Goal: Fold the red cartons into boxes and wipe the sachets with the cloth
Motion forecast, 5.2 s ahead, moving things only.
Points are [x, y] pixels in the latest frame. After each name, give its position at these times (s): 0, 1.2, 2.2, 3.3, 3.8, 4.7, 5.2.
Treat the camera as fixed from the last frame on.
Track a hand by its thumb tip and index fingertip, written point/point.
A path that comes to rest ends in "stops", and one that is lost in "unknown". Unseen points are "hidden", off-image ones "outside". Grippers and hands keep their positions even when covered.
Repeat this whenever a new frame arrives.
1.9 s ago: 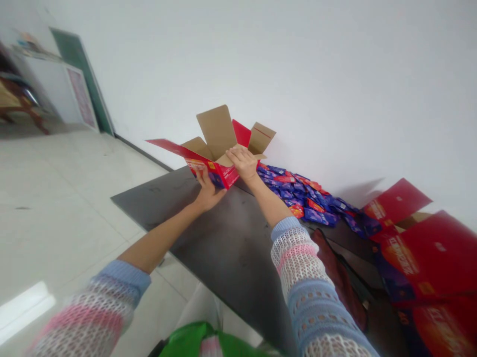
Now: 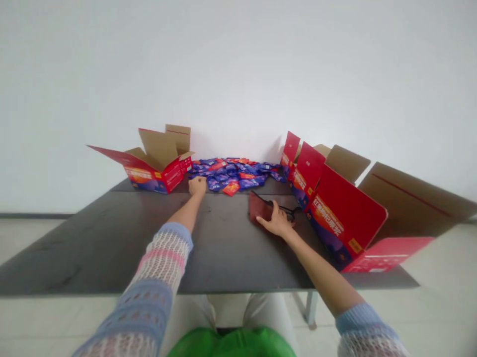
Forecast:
brown cloth with black trim: [265, 210] [261, 219] [257, 227] [233, 227] [232, 227] [237, 221] [234, 230]
blue sachet: hidden [209, 204] [230, 229] [234, 215] [233, 215] [228, 232] [231, 216]
left hand: [201, 181]/[203, 180] [208, 205]/[213, 202] [231, 243]/[235, 217] [233, 241]/[230, 210] [233, 240]/[230, 213] [231, 242]/[227, 212] [231, 242]/[222, 204]
right hand: [255, 218]/[269, 202] [256, 223]/[269, 205] [253, 219]/[250, 215] [236, 237]/[228, 231] [234, 237]/[225, 234] [239, 231]/[228, 228] [239, 231]/[225, 232]

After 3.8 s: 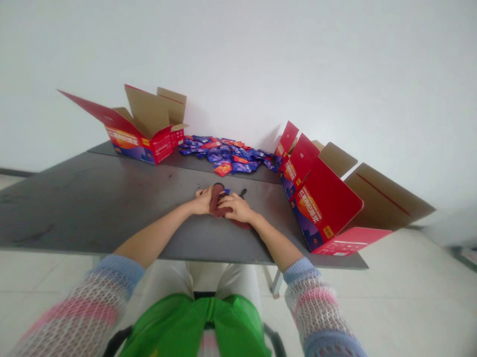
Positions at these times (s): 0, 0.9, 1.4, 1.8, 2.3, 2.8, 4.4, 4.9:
brown cloth with black trim: [224, 202] [228, 198] [224, 206] [224, 204] [249, 198] [238, 202] [225, 205] [241, 199]
blue sachet: [225, 193] [218, 208] [223, 194] [225, 197] [227, 201] [216, 195] [210, 204] [219, 201]
left hand: [222, 216]/[223, 192] [221, 218]/[220, 190] [221, 218]/[215, 182] unknown
right hand: [224, 214]/[216, 210] [229, 208]/[219, 205] [229, 209]/[216, 208] [228, 207]/[214, 207] [248, 194]/[241, 188] [230, 195]/[229, 188] [221, 208]/[215, 198] [239, 192]/[234, 185]

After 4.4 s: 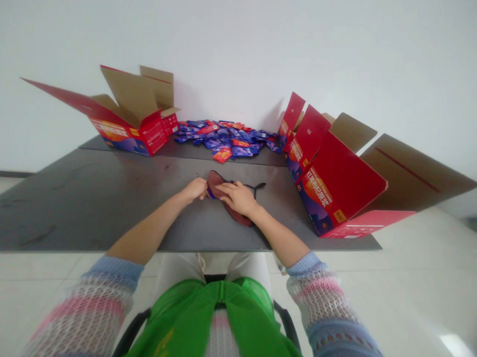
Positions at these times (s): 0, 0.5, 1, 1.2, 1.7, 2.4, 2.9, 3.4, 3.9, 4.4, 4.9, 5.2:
brown cloth with black trim: [226, 194] [242, 187] [239, 195] [237, 186] [234, 186] [225, 188] [252, 181] [252, 182] [252, 181] [251, 180] [237, 180] [228, 184]
blue sachet: [211, 193] [220, 190] [216, 188] [218, 189] [215, 188] [214, 182] [214, 178] [189, 174] [161, 168] stops
red-orange sachet: [223, 155] [223, 155] [223, 155] [223, 155] [223, 155] [223, 155] [223, 155] [223, 155] [223, 155] [224, 153] [220, 178] [236, 176]
left hand: [211, 187]/[212, 192] [213, 185]/[215, 189] [212, 180]/[215, 183] [210, 180]/[214, 182] [211, 182]/[214, 183] [209, 185]/[214, 185] [199, 177]/[204, 176] unknown
right hand: [222, 197]/[215, 188] [240, 180]/[234, 172] [236, 186]/[231, 182] [239, 179]/[230, 172] [236, 188]/[227, 183] [226, 193]/[214, 184] [254, 184]/[245, 176] [255, 186]/[245, 177] [255, 186]/[244, 177] [255, 186]/[245, 176] [236, 182]/[231, 169] [227, 191]/[221, 176]

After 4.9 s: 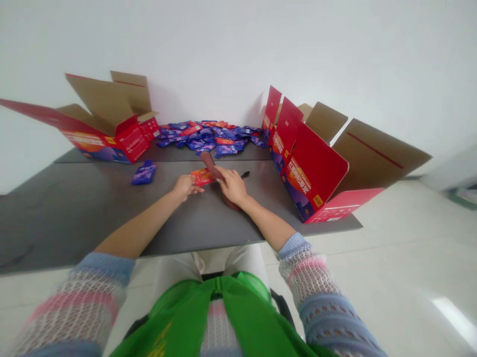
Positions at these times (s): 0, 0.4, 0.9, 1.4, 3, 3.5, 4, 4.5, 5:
brown cloth with black trim: [221, 178] [212, 183] [225, 181] [212, 184] [202, 185] [218, 178] [204, 189] [233, 176] [250, 164]
red-orange sachet: [202, 178] [217, 174] [212, 189] [205, 195] hidden [209, 193] [204, 186] [199, 178] [224, 193]
left hand: [197, 179]/[201, 178] [205, 186]/[210, 182] [210, 193]/[212, 195] [207, 192]/[203, 196] [210, 189]/[207, 196] [210, 195]/[205, 201] unknown
right hand: [219, 181]/[214, 168] [211, 190]/[204, 176] [223, 187]/[219, 180] [214, 185]/[204, 177] [212, 189]/[202, 182] [223, 181]/[214, 176] [207, 193]/[197, 185] [232, 172]/[227, 166] [253, 158]/[253, 151]

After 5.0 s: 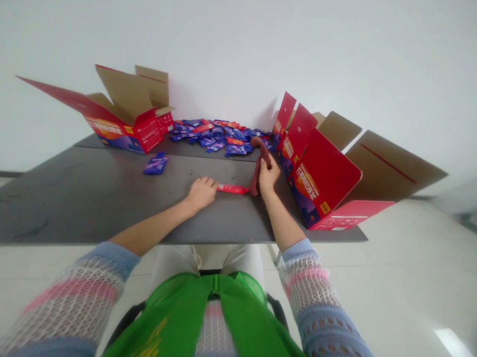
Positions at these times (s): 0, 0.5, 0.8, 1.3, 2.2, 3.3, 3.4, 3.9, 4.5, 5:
brown cloth with black trim: [259, 165] [244, 167] [230, 178] [218, 178] [219, 168] [221, 167] [218, 175] [221, 166] [219, 181] [225, 170]
red-orange sachet: [233, 189] [229, 189] [214, 181] [214, 174] [213, 182] [213, 182] [215, 188] [213, 180] [211, 173] [212, 180]
left hand: [214, 188]/[218, 186] [213, 192]/[219, 190] [211, 191]/[211, 192] [212, 195]/[213, 198] stops
right hand: [263, 159]/[264, 152] [247, 165]/[242, 157] [229, 176]/[222, 168] [220, 182]/[210, 176] [223, 174]/[210, 170] [226, 177]/[210, 172] [225, 183]/[210, 180] [226, 176]/[211, 168] [230, 191]/[209, 182] [229, 181]/[214, 170]

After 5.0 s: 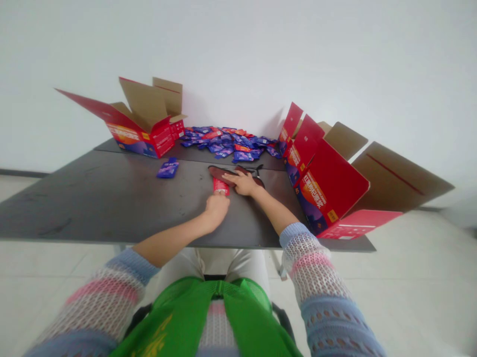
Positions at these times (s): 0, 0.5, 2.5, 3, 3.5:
brown cloth with black trim: [232, 177] [244, 178] stops
red-orange sachet: [221, 186] [221, 184] [161, 170] stops
blue sachet: hidden hidden [214, 149] [225, 165] [205, 189]
left hand: [221, 202]/[221, 204] [220, 180]/[206, 175] [231, 151]/[228, 151] [221, 168]/[225, 164] [206, 190]/[210, 185]
right hand: [236, 188]/[222, 176] [242, 183]/[236, 173] [244, 185]/[238, 173] stops

